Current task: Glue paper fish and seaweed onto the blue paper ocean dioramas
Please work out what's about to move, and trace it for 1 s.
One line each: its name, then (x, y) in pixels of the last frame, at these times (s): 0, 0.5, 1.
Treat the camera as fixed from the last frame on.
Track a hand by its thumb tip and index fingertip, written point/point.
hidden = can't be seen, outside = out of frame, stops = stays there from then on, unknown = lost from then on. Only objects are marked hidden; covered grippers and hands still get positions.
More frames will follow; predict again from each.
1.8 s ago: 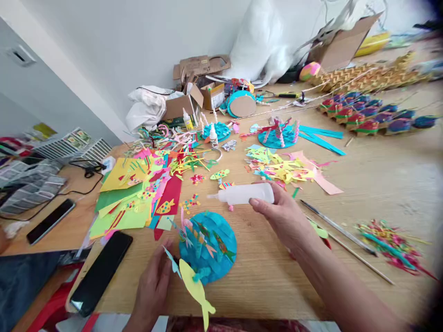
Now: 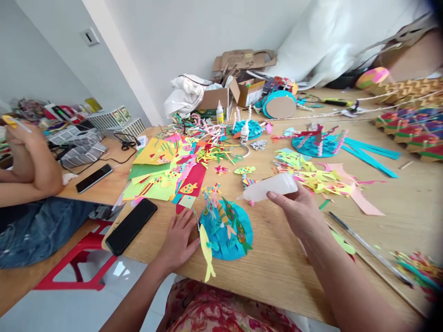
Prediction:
white glue bottle with yellow label: (269, 188) (249, 191) (245, 191)
right hand: (267, 192)/(271, 183) (242, 199)/(245, 185) (237, 200)/(244, 191)

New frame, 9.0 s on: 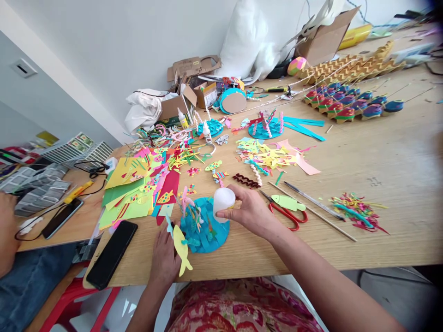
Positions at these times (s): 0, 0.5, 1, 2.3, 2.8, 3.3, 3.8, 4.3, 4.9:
white glue bottle with yellow label: (223, 203) (240, 191) (251, 170) (227, 138) (227, 146) (218, 147) stops
striped paper fish on pink stem: (219, 176) (219, 176) (219, 176) (219, 176) (219, 176) (219, 176) (221, 178) (224, 166) (205, 143)
right hand: (215, 214)/(221, 204) (239, 190)/(240, 183) (267, 165)/(268, 162) (228, 153)/(229, 143) (228, 159)/(231, 150) (230, 186)/(230, 189) (222, 189)/(226, 192) (222, 182)/(223, 186) (208, 164)/(211, 168)

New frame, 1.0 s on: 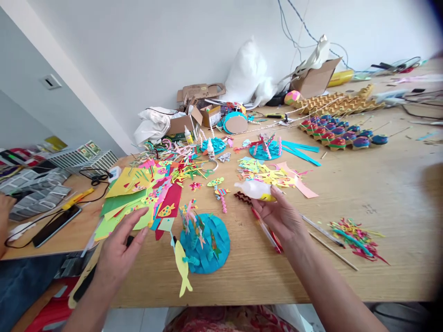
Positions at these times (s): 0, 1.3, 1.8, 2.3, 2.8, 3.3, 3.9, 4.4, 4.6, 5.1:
white glue bottle with yellow label: (255, 190) (230, 157) (229, 163) stops
striped paper fish on pink stem: (221, 193) (221, 193) (221, 193) (221, 193) (223, 195) (226, 183) (212, 161) (219, 156) (219, 155) (217, 165)
left hand: (148, 229)/(148, 209) (202, 166)/(204, 163) (201, 181)/(204, 179) (194, 182)/(196, 179) (189, 188)/(193, 185) (194, 188)/(199, 185) (210, 175)/(209, 176) (210, 174)/(212, 174) (209, 182)/(210, 181) (207, 185)/(207, 181)
right hand: (268, 186)/(269, 183) (231, 171)/(233, 162) (231, 176)/(233, 167) (232, 203)/(231, 206) (223, 205)/(227, 209) (224, 199)/(225, 203) (214, 180)/(216, 185) (208, 178)/(212, 180) (208, 176)/(212, 178) (203, 179)/(208, 181)

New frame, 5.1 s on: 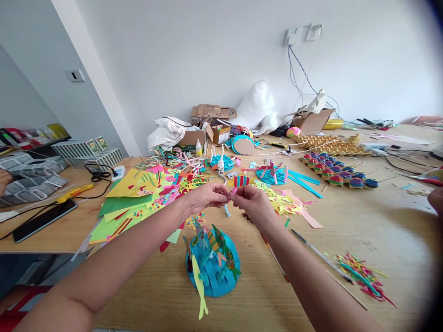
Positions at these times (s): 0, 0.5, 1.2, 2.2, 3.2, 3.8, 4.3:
striped paper fish on pink stem: (239, 183) (241, 193) (218, 226) stops
left hand: (231, 201)/(230, 196) (227, 208)/(226, 204) (225, 206)/(225, 207) (211, 208)/(213, 209) (220, 223)/(225, 230) stops
right hand: (228, 194)/(231, 196) (228, 207)/(229, 209) (218, 234)/(221, 234) (218, 236)/(221, 238) (219, 240)/(220, 238) (231, 206)/(231, 209) unknown

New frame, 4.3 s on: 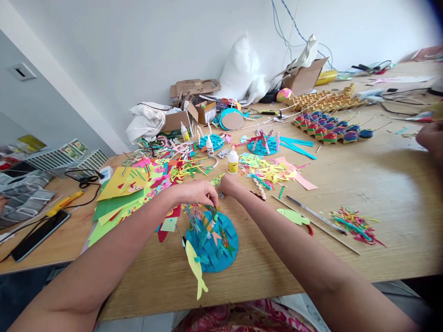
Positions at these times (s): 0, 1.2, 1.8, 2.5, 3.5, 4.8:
spotted yellow-green paper fish on blue stem: hidden (236, 215) (227, 222) (227, 221) (224, 221) (239, 228)
left hand: (210, 206)/(215, 212) (212, 209)/(215, 211) (214, 209)/(220, 210) (219, 211)/(225, 215) (223, 217)/(226, 223) (212, 207)/(222, 206)

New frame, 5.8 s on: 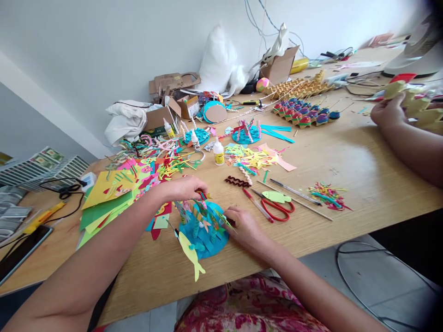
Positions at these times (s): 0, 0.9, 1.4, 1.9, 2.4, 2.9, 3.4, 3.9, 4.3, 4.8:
left hand: (200, 198)/(205, 201) (199, 199)/(205, 203) (199, 199)/(204, 202) (200, 198)/(206, 200) (200, 196)/(207, 197) (198, 195)/(210, 199) (198, 195)/(213, 199) (198, 194)/(217, 194) stops
right hand: (223, 222)/(223, 227) (222, 220)/(223, 225) (219, 222)/(219, 227) (222, 221)/(220, 225) (223, 223)/(221, 225) (224, 223)/(222, 223) (225, 223)/(217, 214) (231, 212)/(215, 201) (214, 216)/(206, 211) (209, 212)/(204, 215)

